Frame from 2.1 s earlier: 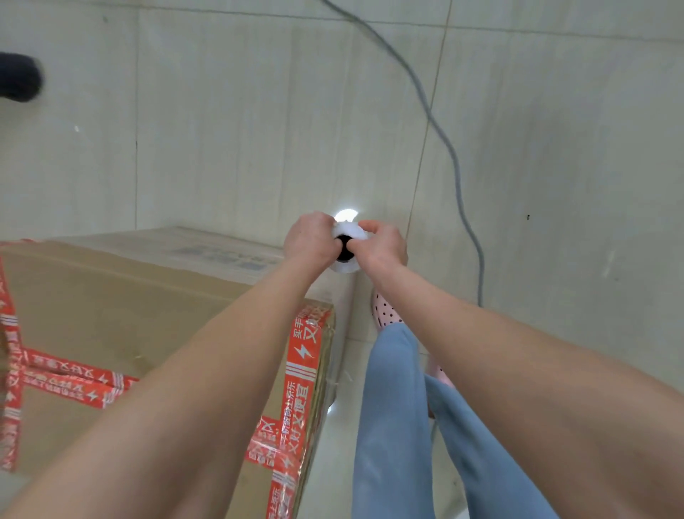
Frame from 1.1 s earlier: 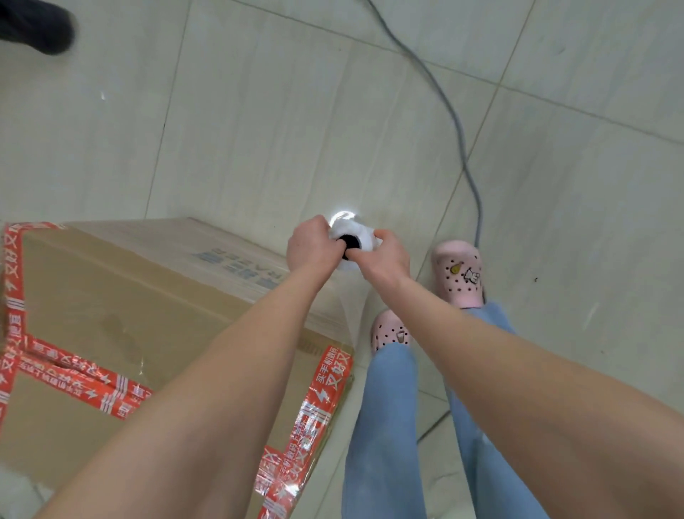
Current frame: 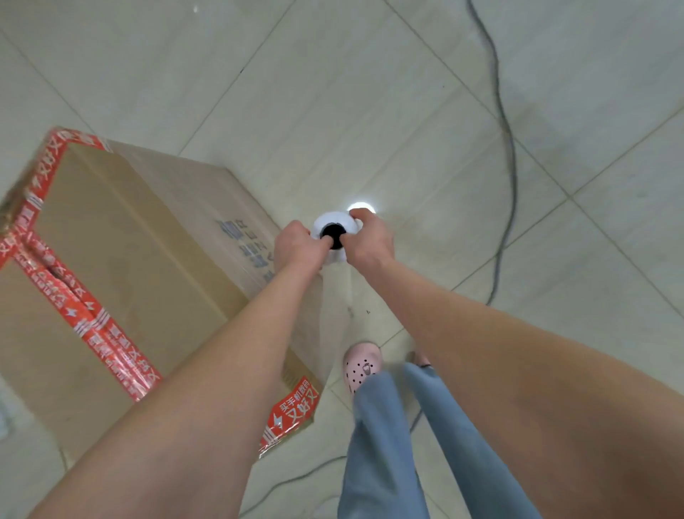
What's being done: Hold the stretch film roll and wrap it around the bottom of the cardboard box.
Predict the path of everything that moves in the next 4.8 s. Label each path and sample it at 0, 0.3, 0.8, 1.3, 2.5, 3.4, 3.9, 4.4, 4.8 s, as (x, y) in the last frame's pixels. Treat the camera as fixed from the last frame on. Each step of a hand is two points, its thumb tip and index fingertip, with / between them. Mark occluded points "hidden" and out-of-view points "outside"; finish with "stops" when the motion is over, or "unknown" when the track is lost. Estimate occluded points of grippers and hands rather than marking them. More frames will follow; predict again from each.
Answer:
stretch film roll: (335, 235) (342, 236) (309, 192) (292, 172) (227, 121) (186, 100) (160, 98) (150, 79) (131, 71)
left hand: (329, 238)/(311, 239) (327, 222)/(330, 200) (294, 194)/(286, 198) (277, 155)/(280, 150) (215, 124)/(207, 125) (173, 100)/(167, 109) (141, 94)/(140, 92) (137, 82)/(128, 85) (118, 73)/(111, 75)
right hand: (346, 234)/(350, 211) (349, 236)/(351, 209) (313, 192)/(324, 170) (301, 163)/(281, 159) (232, 107)/(231, 95) (186, 86)/(176, 76) (161, 80)/(156, 76) (150, 59)/(146, 53) (129, 50)/(122, 47)

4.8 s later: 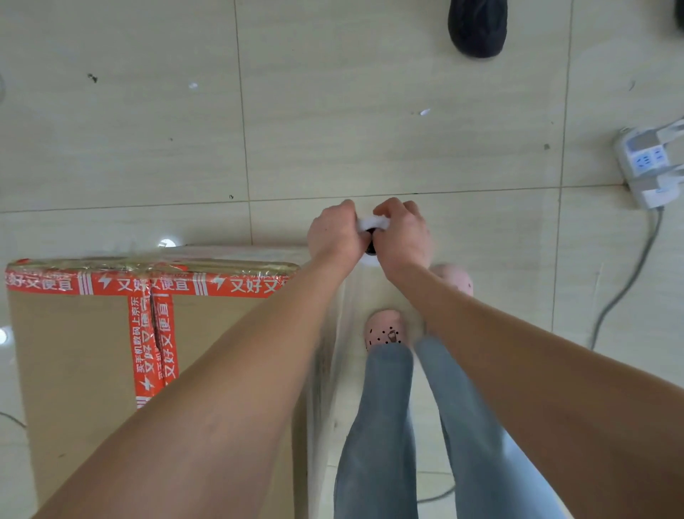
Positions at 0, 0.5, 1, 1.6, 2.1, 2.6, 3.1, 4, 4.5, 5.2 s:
stretch film roll: (371, 240) (359, 215) (312, 187) (281, 184) (278, 188) (244, 171) (228, 161) (200, 118) (169, 124) (136, 153)
left hand: (357, 227)/(350, 224) (346, 209)/(344, 204) (301, 187)/(291, 192) (273, 185)/(262, 191) (256, 178)/(253, 174) (231, 169)/(220, 164) (222, 166)/(214, 173) (190, 120)/(182, 125) (152, 134)/(148, 136) (128, 163)/(120, 174)
right hand: (387, 232)/(379, 211) (372, 209)/(367, 193) (318, 184)/(325, 166) (282, 174)/(284, 161) (282, 178)/(272, 166) (246, 162)/(241, 149) (229, 149)/(227, 133) (196, 101)/(190, 97) (161, 108)/(159, 105) (130, 138)/(121, 131)

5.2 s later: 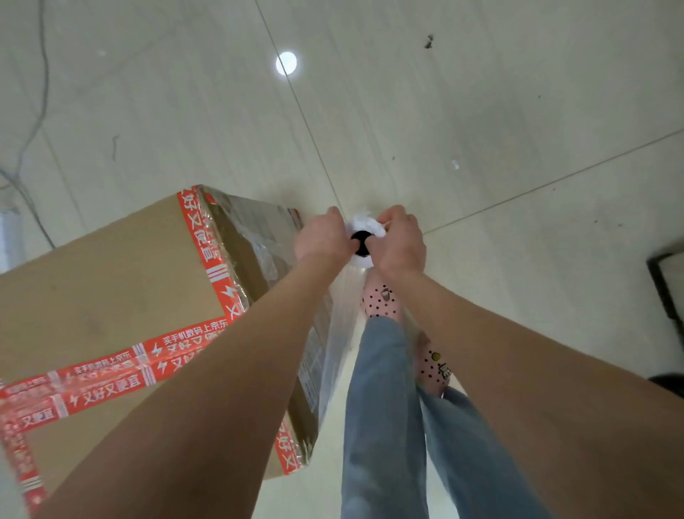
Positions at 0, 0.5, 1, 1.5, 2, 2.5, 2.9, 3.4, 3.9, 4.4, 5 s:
stretch film roll: (362, 243) (356, 222) (330, 188) (323, 172) (302, 155) (298, 129) (252, 126) (236, 139) (204, 124) (187, 129) (155, 125)
left hand: (350, 237)/(336, 230) (339, 208)/(334, 203) (320, 189)/(304, 185) (310, 161)/(302, 158) (294, 149)/(287, 136) (283, 127)/(275, 127) (238, 128)/(229, 131) (227, 142)/(216, 141) (196, 132)/(187, 134) (177, 128)/(172, 124) (152, 129)/(135, 134)
right hand: (375, 237)/(378, 220) (365, 218)/(374, 203) (339, 182)/(343, 167) (331, 168)/(341, 151) (309, 141)/(307, 130) (305, 118)/(304, 105) (257, 108)/(247, 103) (233, 126)/(232, 112) (202, 108)/(192, 102) (184, 118)/(182, 108) (152, 116)/(157, 101)

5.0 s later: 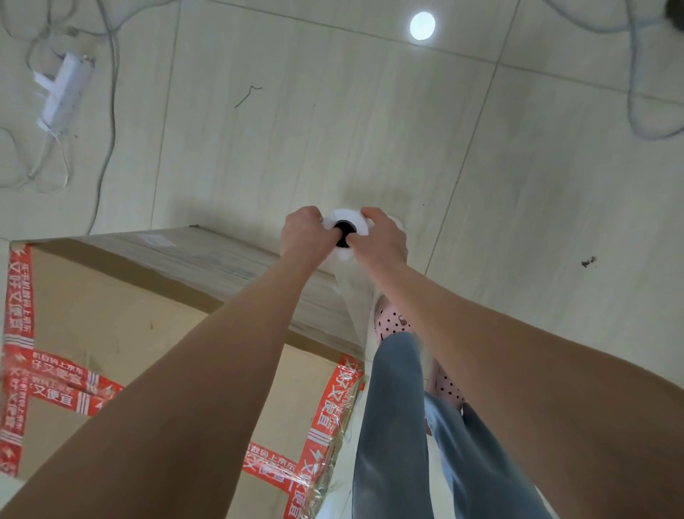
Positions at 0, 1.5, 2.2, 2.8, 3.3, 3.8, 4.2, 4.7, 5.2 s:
stretch film roll: (345, 233) (312, 190) (270, 179) (232, 166) (215, 162) (192, 145) (182, 145) (164, 134) (119, 143)
left hand: (337, 229)/(322, 232) (293, 184)/(290, 179) (263, 184)/(251, 187) (223, 172)/(214, 182) (200, 155)/(198, 152) (185, 149)/(173, 151) (165, 147)/(163, 148) (146, 134)/(144, 131) (110, 152)/(103, 160)
right hand: (351, 231)/(360, 206) (316, 177)/(310, 169) (274, 167)/(265, 157) (230, 147)/(219, 147) (205, 142)/(201, 147) (189, 129)/(179, 123) (171, 124)/(168, 124) (151, 120)/(148, 121) (116, 132)/(113, 123)

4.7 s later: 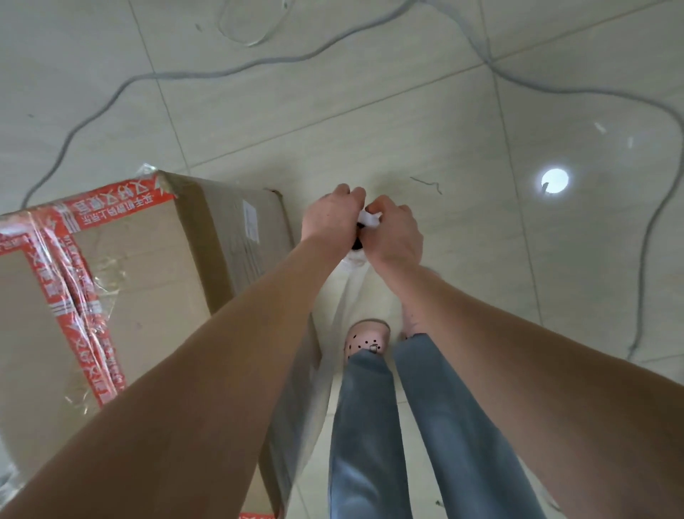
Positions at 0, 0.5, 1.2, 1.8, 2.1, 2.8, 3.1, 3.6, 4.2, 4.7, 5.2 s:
stretch film roll: (360, 235) (325, 189) (301, 166) (248, 128) (253, 123) (217, 97) (208, 91) (161, 88) (147, 71) (104, 72) (77, 78)
left hand: (350, 215)/(351, 204) (311, 184)/(299, 182) (284, 149)/(283, 141) (240, 133)/(227, 137) (239, 108)/(236, 101) (202, 94)/(198, 75) (191, 89)/(195, 93) (158, 92)/(163, 110) (127, 71)/(133, 75) (101, 78)/(95, 83) (71, 86)/(73, 92)
right hand: (367, 221)/(364, 216) (334, 187)/(340, 166) (313, 156)/(296, 148) (256, 119)/(254, 104) (257, 107)/(259, 93) (215, 90)/(226, 76) (208, 80)/(212, 65) (153, 66)/(158, 52) (140, 57)/(143, 48) (97, 52)/(94, 56) (65, 63)/(58, 63)

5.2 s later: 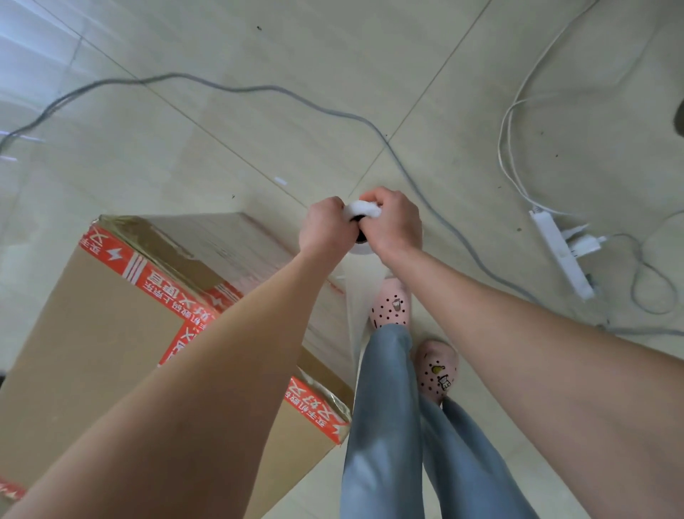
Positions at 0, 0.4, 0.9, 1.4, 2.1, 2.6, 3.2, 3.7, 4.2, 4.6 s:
stretch film roll: (359, 227) (326, 207) (313, 181) (295, 160) (243, 163) (217, 158) (189, 155) (134, 145) (112, 163) (90, 165)
left hand: (347, 221)/(343, 222) (316, 206)/(310, 201) (300, 180)/(295, 182) (283, 158)/(288, 156) (230, 166)/(226, 174) (203, 164)/(198, 168) (173, 159)/(176, 153) (123, 156)/(130, 161) (99, 169)/(104, 170) (82, 176)/(78, 180)
right hand: (366, 218)/(359, 200) (331, 202)/(330, 185) (315, 170)/(312, 154) (296, 149)/(287, 137) (247, 151)/(243, 138) (221, 149)/(211, 138) (183, 147)/(170, 138) (133, 142)/(143, 131) (110, 155)/(110, 157) (81, 156)/(89, 149)

